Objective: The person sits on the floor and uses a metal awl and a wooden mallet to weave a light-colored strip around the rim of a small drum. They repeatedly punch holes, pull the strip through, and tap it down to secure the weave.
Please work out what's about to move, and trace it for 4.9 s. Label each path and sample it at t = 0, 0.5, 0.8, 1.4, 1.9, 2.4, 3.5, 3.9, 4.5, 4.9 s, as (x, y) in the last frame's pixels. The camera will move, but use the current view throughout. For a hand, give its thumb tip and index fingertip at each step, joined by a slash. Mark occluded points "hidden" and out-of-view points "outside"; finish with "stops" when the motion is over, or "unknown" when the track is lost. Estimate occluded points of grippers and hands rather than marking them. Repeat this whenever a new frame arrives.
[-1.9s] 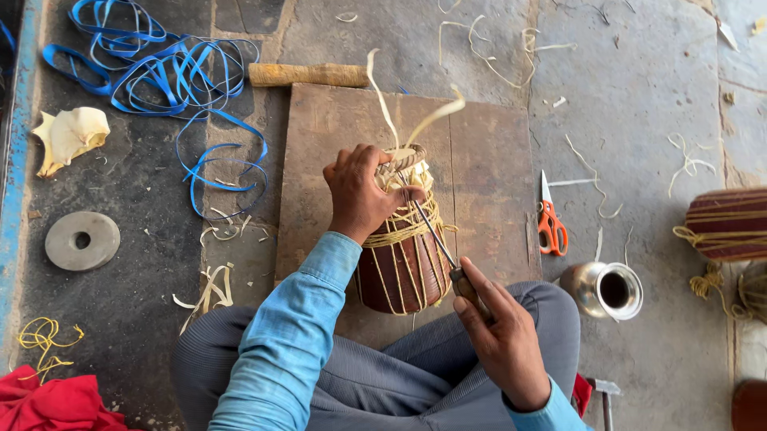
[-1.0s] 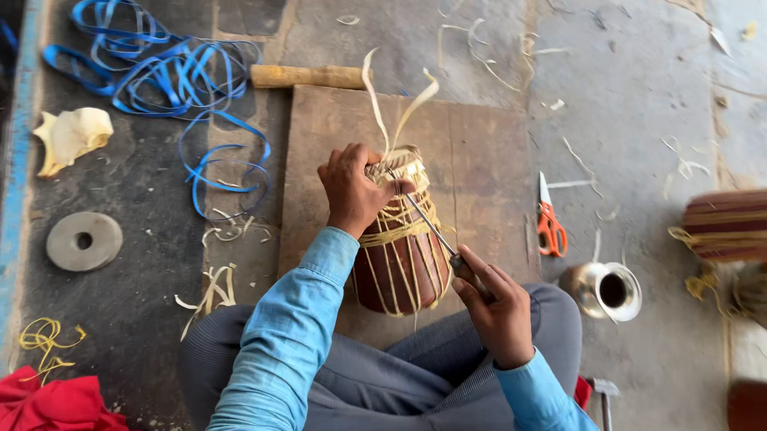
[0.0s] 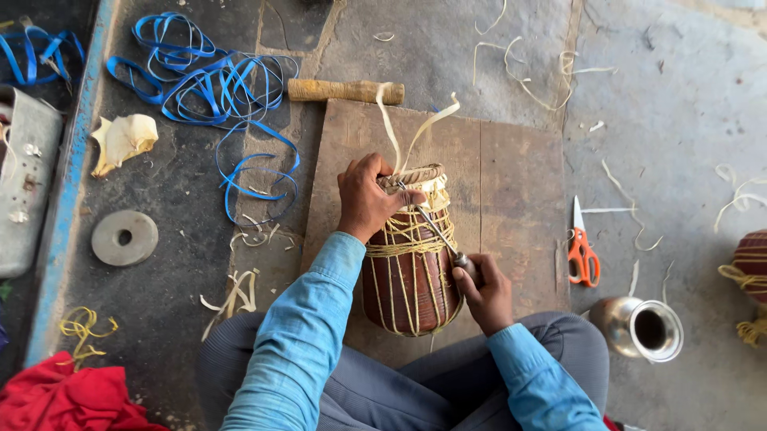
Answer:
small brown drum with cream head: (411, 251) (403, 255) (404, 256) (405, 248) (410, 260) (409, 262) (407, 260) (415, 295) (437, 298) (450, 290)
metal awl with wooden handle: (454, 251) (449, 258) (456, 252) (452, 256) (449, 261) (438, 265) (443, 253) (503, 326) (717, 413) (611, 278)
light-colored hide strip: (389, 127) (387, 126) (384, 124) (382, 123) (384, 134) (383, 141) (377, 137) (420, 159) (409, 244) (428, 257)
light-colored hide strip: (425, 123) (411, 121) (428, 131) (414, 118) (410, 134) (410, 137) (396, 131) (471, 173) (484, 220) (496, 262)
left hand: (427, 197)/(387, 180) (423, 196)/(385, 177) (421, 195)/(382, 179) (422, 187)/(388, 172) (420, 196)/(387, 180) (417, 192)/(387, 180) (410, 191)/(380, 181) (428, 238)/(412, 223) (456, 299)/(434, 305) (477, 326)/(462, 321)
right hand: (456, 269)/(465, 260) (456, 275)/(457, 263) (460, 272)/(476, 253) (461, 281)/(461, 269) (450, 285)/(466, 266) (438, 288)/(454, 266) (449, 282)/(458, 257) (508, 371)/(515, 332) outside outside/(723, 236)

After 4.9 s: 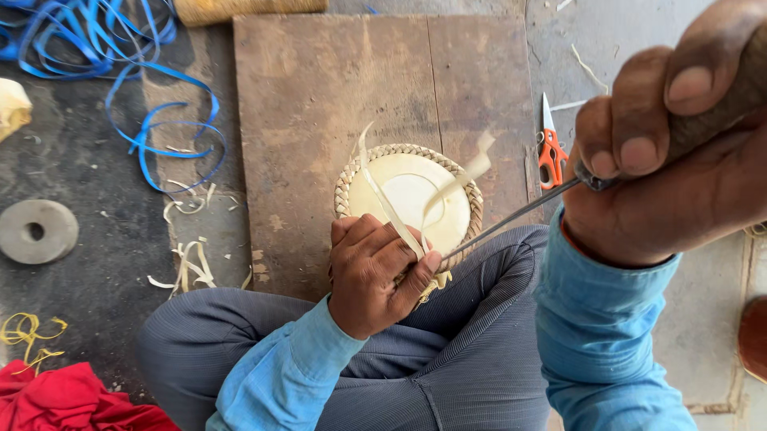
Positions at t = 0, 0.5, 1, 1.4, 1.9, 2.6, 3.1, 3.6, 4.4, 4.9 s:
small brown drum with cream head: (407, 223) (401, 212) (398, 201) (403, 197) (412, 205) (402, 216) (385, 218) (362, 234) stops
metal awl with wooden handle: (575, 183) (486, 167) (389, 116) (498, 182) (610, 251) (587, 294) (559, 299) (469, 276) (431, 302) (412, 263)
light-colored hide strip: (378, 192) (378, 188) (377, 214) (385, 201) (368, 192) (388, 189) (353, 184) (297, 166) (307, 145) (295, 118)
light-colored hide strip: (453, 184) (423, 172) (397, 190) (425, 164) (409, 165) (427, 180) (396, 161) (324, 150) (334, 121) (340, 123)
left hand: (439, 256)/(425, 253) (434, 253)/(423, 252) (436, 249)/(425, 249) (435, 241)/(425, 243) (428, 253)/(420, 246) (423, 256)/(415, 249) (407, 247)/(397, 241) (368, 216)/(355, 232) (353, 202)/(339, 210) (352, 197)/(341, 205)
right hand: outside/(703, 113) (712, 60)/(606, 80) outside/(335, 46) (364, 54)/(358, 93) (647, 257)/(616, 240) (677, 335)/(610, 288) (617, 342)/(582, 300) (493, 311)/(479, 277) (443, 343)/(418, 294) (431, 308)/(416, 271)

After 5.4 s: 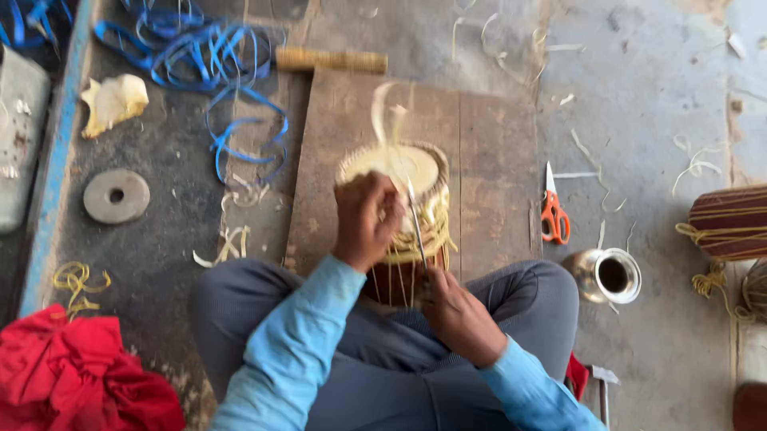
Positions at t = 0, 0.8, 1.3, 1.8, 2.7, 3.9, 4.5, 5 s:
small brown drum with cream head: (398, 219) (421, 233) (424, 232) (420, 229) (421, 226) (410, 211) stops
metal awl with wooden handle: (423, 259) (441, 294) stops
light-colored hide strip: (379, 125) (459, 252) (447, 220) (424, 207) (434, 206) (391, 113) (437, 211) (436, 225)
light-colored hide strip: (398, 126) (474, 164) stops
left hand: (407, 198)/(398, 200) (438, 217)/(433, 213) (455, 243)/(454, 215) (436, 224)/(417, 223) (442, 227)/(422, 225) (399, 154)/(398, 148) (429, 212)/(433, 189) (432, 216)/(439, 197)
right hand: (423, 300)/(431, 263) (484, 282)/(477, 272) (457, 238)/(472, 198) (477, 238)/(488, 208) (456, 234)/(458, 220) (431, 357)/(430, 345) (432, 234)/(448, 224) (437, 236)/(449, 231)

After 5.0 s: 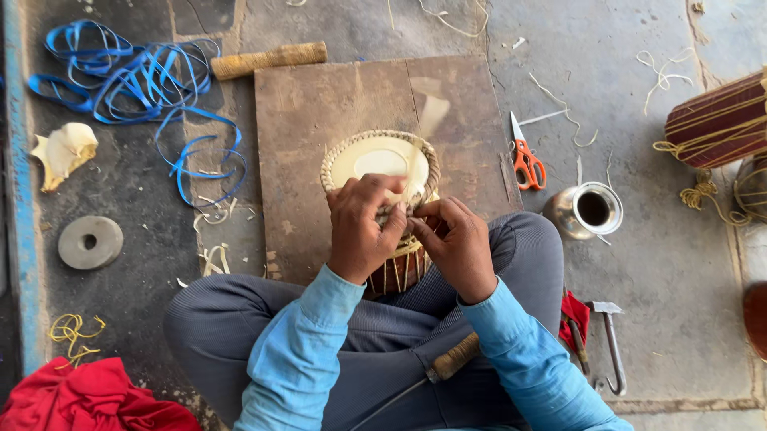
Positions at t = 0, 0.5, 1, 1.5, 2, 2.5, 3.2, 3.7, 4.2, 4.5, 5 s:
small brown drum with cream head: (382, 207) (383, 205) (384, 205) (386, 189) (384, 203) (397, 200) (395, 173) (391, 172) (385, 181) (394, 173) (395, 179)
metal awl with wooden handle: (422, 381) (422, 381) (422, 381) (422, 381) (390, 342) (507, 310) (507, 125) (396, 93) (349, 65) (414, 133) (588, 267)
light-colored hide strip: (407, 213) (427, 254) (409, 225) (419, 222) (430, 280) (431, 257) stops
left hand: (401, 205)/(402, 185) (401, 212)/(406, 200) (409, 214)/(403, 209) (401, 208)/(409, 208) (414, 203)/(403, 204) (421, 224)/(405, 230) (419, 214)/(410, 216) (417, 210)/(408, 211) (417, 212)/(409, 212) (416, 211)/(409, 212) (416, 229)/(414, 213)
right hand: (412, 224)/(423, 216) (438, 280)/(445, 274) (411, 228)/(428, 225) (417, 239)/(426, 236) (423, 312)/(408, 297) (513, 335)/(493, 291) (633, 57)/(566, 57) (454, 30)/(437, 26) (326, 55)/(323, 34) (425, 82)/(425, 77) (686, 300)/(692, 259)

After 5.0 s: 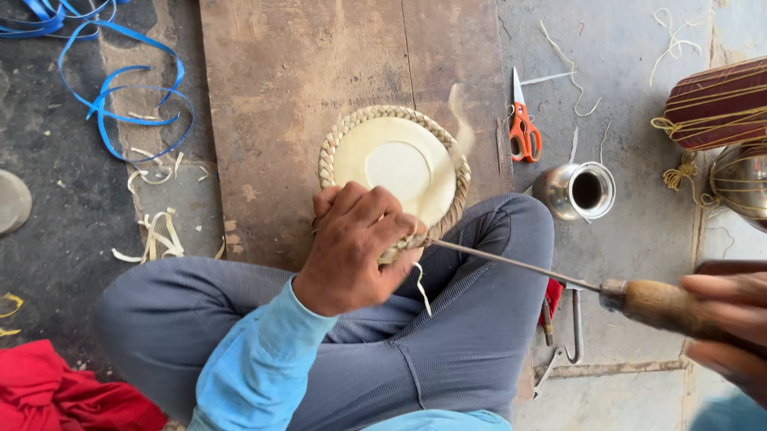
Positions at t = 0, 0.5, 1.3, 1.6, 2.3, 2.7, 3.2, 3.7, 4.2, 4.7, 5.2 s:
small brown drum with cream head: (394, 186) (383, 194) (352, 202) (351, 202) (357, 214) (363, 217) (368, 214) (389, 230) (390, 213) (392, 210) (392, 205)
metal awl with wooden handle: (593, 289) (563, 283) (469, 258) (427, 251) (409, 272) (418, 276) stops
light-colored hide strip: (458, 150) (458, 150) (458, 150) (458, 150) (458, 150) (426, 246) (435, 247) (403, 209) (395, 191) (396, 202) (399, 206)
left hand: (417, 250)/(417, 233) (421, 250)/(416, 231) (381, 211)/(373, 192) (368, 192)/(356, 172) (375, 203)/(381, 186) (407, 230)/(423, 215) (409, 213)/(395, 199) (435, 272)/(427, 231) (423, 228)/(404, 225) (427, 234)/(405, 232) (437, 238)/(421, 226)
right hand: (699, 350)/(717, 310) (627, 337)/(589, 276) (495, 294)/(483, 250) (447, 286)/(437, 240) (418, 310)/(411, 278) (436, 281)/(449, 251) (490, 303)/(468, 299) (430, 247)/(416, 224) (462, 235)/(461, 192) (447, 238)/(442, 215) (437, 222)/(443, 222)

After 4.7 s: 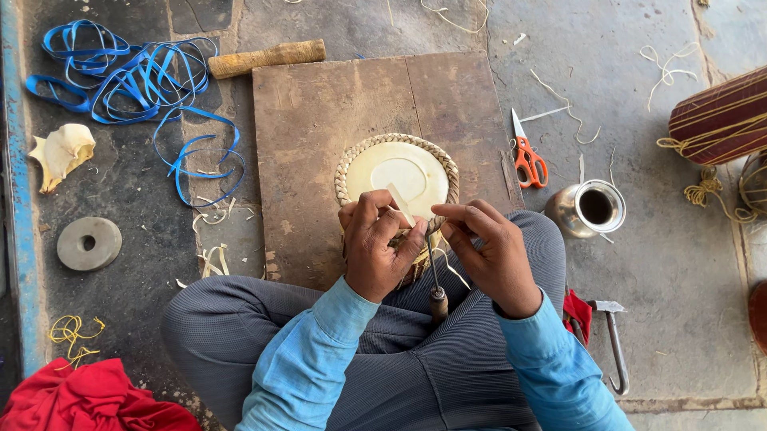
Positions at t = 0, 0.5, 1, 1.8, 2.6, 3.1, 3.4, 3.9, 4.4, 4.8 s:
small brown drum with cream head: (397, 207) (396, 202) (394, 196) (398, 213) (401, 200) (399, 192) (408, 203) (410, 222) (410, 192) (396, 200)
metal awl with wooden handle: (436, 280) (436, 280) (437, 266) (406, 289) (406, 289) (406, 289) (401, 299) (541, 292) (644, 199) hidden
light-colored hide strip: (401, 205) (405, 209) (386, 155) (422, 237) (442, 249) (431, 249) (432, 268) stops
left hand: (426, 226)/(409, 226) (435, 228)/(421, 219) (414, 183)/(401, 177) (422, 240)/(426, 225) (427, 240)/(423, 223) (426, 231)/(423, 226) (421, 245)/(427, 217) (419, 270)/(412, 271) (415, 234)/(410, 231) (397, 231)/(394, 221)
right hand: (444, 228)/(437, 208) (437, 220)/(442, 219) (423, 297)/(418, 283) (432, 254)/(436, 244) (483, 263)/(476, 271) (449, 280)/(455, 286) (444, 273)/(440, 248) (536, 308)/(537, 276) (645, 198)/(672, 192) (636, 180)/(652, 174)

